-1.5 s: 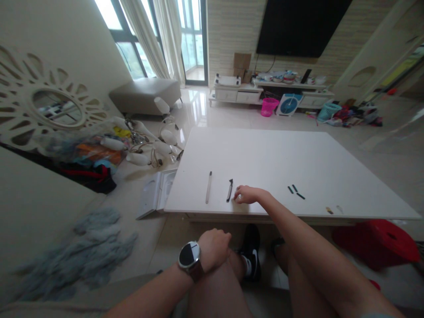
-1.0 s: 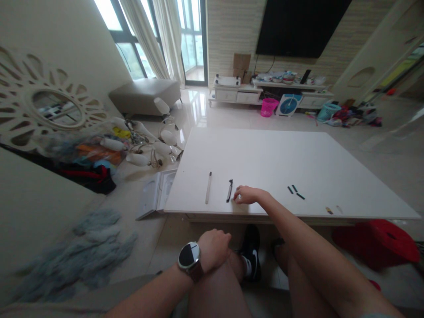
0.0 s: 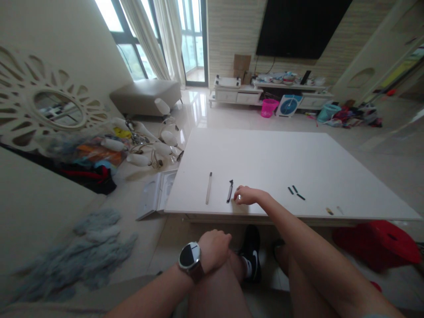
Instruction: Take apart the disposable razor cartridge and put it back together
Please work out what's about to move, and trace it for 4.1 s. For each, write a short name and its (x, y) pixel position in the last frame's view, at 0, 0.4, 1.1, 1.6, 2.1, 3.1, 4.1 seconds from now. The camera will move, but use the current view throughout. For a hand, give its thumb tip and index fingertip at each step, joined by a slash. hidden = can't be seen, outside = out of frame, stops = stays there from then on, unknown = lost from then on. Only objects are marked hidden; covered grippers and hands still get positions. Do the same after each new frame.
clear plastic cartridge holder: (238, 199) (237, 199) (229, 209) (232, 208) (230, 209) (224, 205) (224, 204)
dark razor blade cartridge: (301, 197) (301, 197) (301, 197) (301, 197) (301, 196) (239, 189) (230, 193)
left hand: (228, 248)/(228, 246) (229, 249)/(228, 245) (232, 212)/(228, 200) (234, 209)/(233, 208) (232, 213)/(230, 206) (225, 203)/(224, 201) (224, 200)/(222, 199)
right hand: (238, 203)/(234, 202) (237, 204)/(236, 204) (237, 208)/(234, 199) (250, 193)/(250, 191) (296, 192)/(299, 192) (238, 190)/(238, 191) (234, 194)/(229, 195)

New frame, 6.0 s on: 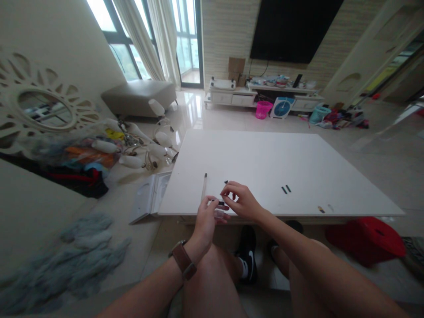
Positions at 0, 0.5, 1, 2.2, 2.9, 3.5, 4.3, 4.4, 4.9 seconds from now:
dark razor blade cartridge: (284, 189) (284, 189) (284, 189) hidden (269, 187) (218, 200) stops
right hand: (224, 197)/(222, 200) (224, 199)/(222, 202) (223, 200)/(222, 203) (279, 188)/(278, 186) (271, 192)/(268, 189) (224, 198)/(225, 196) (222, 208)/(219, 210) (222, 208)/(219, 209) (243, 184)/(242, 185)

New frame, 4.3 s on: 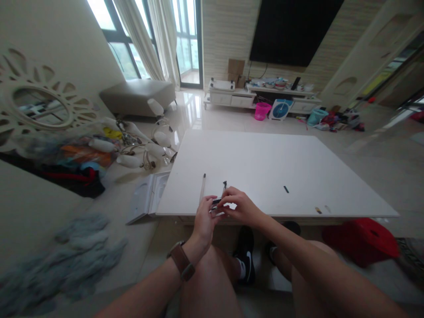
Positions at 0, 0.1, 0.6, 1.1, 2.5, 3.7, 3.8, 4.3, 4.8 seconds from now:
dark razor blade cartridge: (286, 189) (286, 189) (286, 189) hidden (250, 191) (214, 198) (213, 198) (214, 199) (217, 200)
left hand: (214, 198)/(216, 198) (214, 198)/(216, 198) (222, 203)/(217, 199) (221, 204)/(219, 199) (218, 203)/(217, 198) (212, 198)/(213, 188) (215, 199)/(212, 188) (216, 201)/(212, 188) (220, 208)/(213, 190)
right hand: (221, 208)/(218, 210) (220, 208)/(218, 209) (242, 185)/(241, 186) (280, 186)/(280, 182) (248, 194)/(250, 192) (218, 206)/(217, 206) (220, 203)/(217, 202) (218, 209)/(218, 210) (226, 196)/(223, 197)

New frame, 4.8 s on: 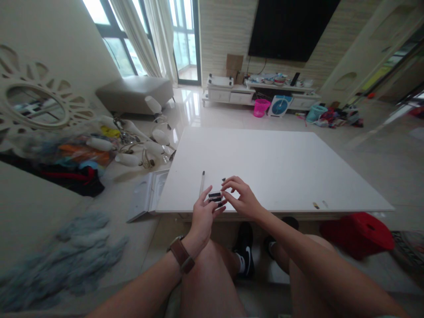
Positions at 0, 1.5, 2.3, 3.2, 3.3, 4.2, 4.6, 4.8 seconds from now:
left hand: (219, 204)/(212, 187) (219, 199)/(216, 195) (214, 198)/(216, 192) (213, 201)/(218, 197) stops
right hand: (224, 192)/(221, 194) (224, 197)/(220, 199) (219, 209)/(212, 197) (218, 213)/(211, 200) (219, 213)/(211, 200) stops

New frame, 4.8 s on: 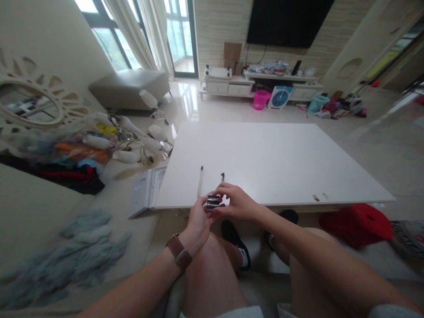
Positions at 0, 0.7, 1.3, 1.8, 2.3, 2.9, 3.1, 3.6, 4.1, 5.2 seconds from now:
right hand: (217, 210)/(210, 199) (216, 210)/(210, 199) (217, 210)/(210, 199) (217, 210)/(210, 199) (217, 211)/(209, 199) (215, 211)/(208, 202) (215, 210)/(208, 202) (216, 210)/(209, 203) (216, 211)/(211, 204) (219, 204)/(216, 206)

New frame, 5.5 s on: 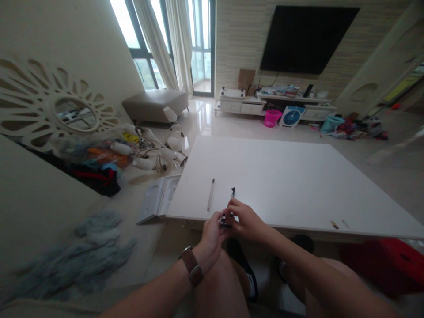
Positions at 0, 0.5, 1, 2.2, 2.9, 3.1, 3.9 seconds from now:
right hand: (230, 220)/(227, 221) (230, 220)/(227, 222) (231, 220)/(229, 222) (232, 220)/(229, 222) (230, 220)/(226, 219) (231, 221)/(223, 212) (228, 213)/(226, 206)

